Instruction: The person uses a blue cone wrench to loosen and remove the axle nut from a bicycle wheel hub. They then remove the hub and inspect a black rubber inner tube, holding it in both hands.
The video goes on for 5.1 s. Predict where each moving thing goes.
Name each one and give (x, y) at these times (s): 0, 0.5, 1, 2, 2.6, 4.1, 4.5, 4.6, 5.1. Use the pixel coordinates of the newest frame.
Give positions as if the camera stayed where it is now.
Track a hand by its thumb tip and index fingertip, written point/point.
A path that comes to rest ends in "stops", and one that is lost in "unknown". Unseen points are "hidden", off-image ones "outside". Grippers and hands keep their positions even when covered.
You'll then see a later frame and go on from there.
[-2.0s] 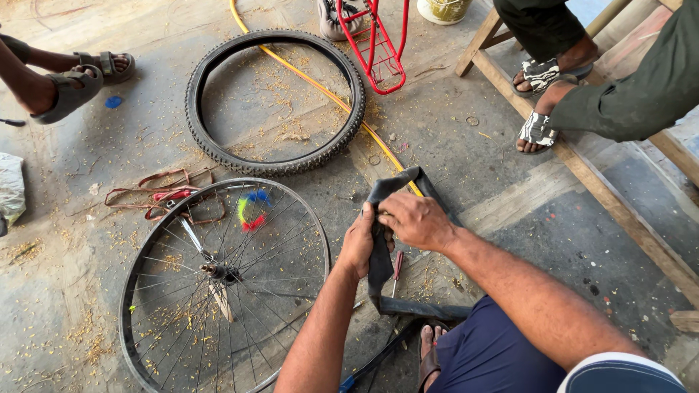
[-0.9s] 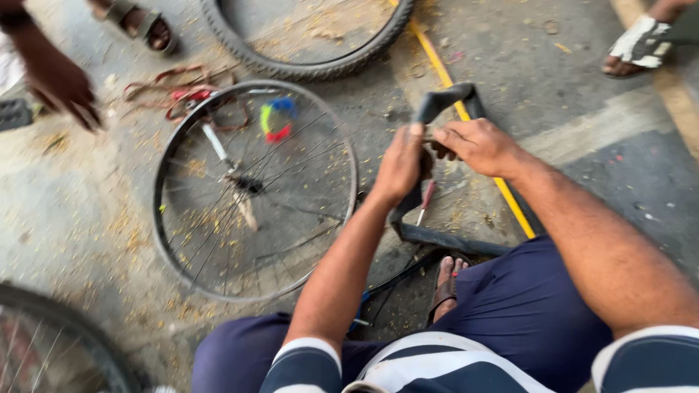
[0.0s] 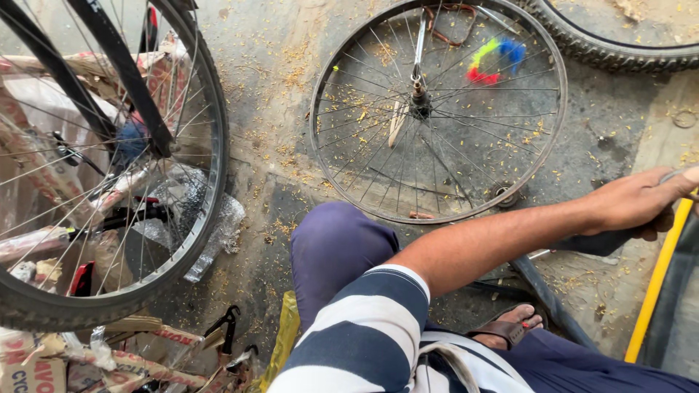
black rubber inner tube: (606, 257) (645, 261) (670, 262) (673, 264) (674, 267) hidden (634, 270) stops
blue tool with long black handle: hidden hidden hidden hidden hidden (445, 283) (445, 283) (445, 283) (463, 261)
left hand: outside/(693, 206) (667, 186)/(670, 205) (676, 180)/(669, 204) (677, 182)/(670, 206) (680, 182)/(679, 210) (560, 228)/(541, 205) (435, 193)/(439, 169) (414, 193)/(418, 170) (381, 213)/(374, 204)

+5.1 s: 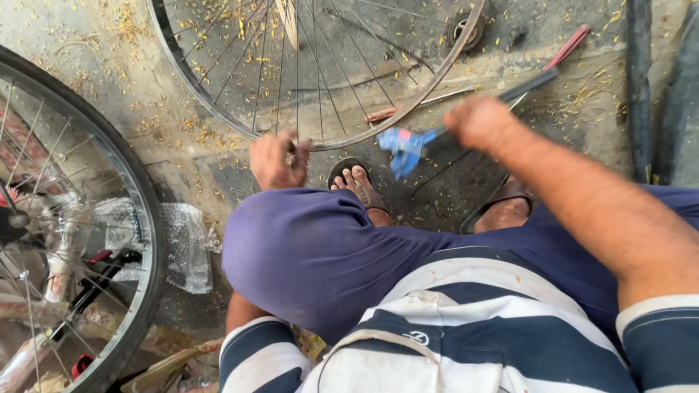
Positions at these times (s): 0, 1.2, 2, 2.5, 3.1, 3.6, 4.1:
bare spoked bicycle wheel: (311, 16) (311, 16) (311, 16) (311, 16) outside outside hidden
blue tool with long black handle: (442, 131) (469, 61) stops
thin dark wire: (435, 177) hidden hidden (446, 143) (582, 52) (598, 43) hidden
left hand: (318, 133)/(304, 128) (360, 39)/outside (379, 157)/(389, 135) (289, 135)/(296, 126) (130, 45)/(90, 26) unknown
right hand: (450, 126)/(451, 122) (433, 140)/(431, 131) (392, 165)/(381, 140) (459, 144)/(452, 131) (588, 74)/(585, 61) (469, 55)/(466, 39) outside

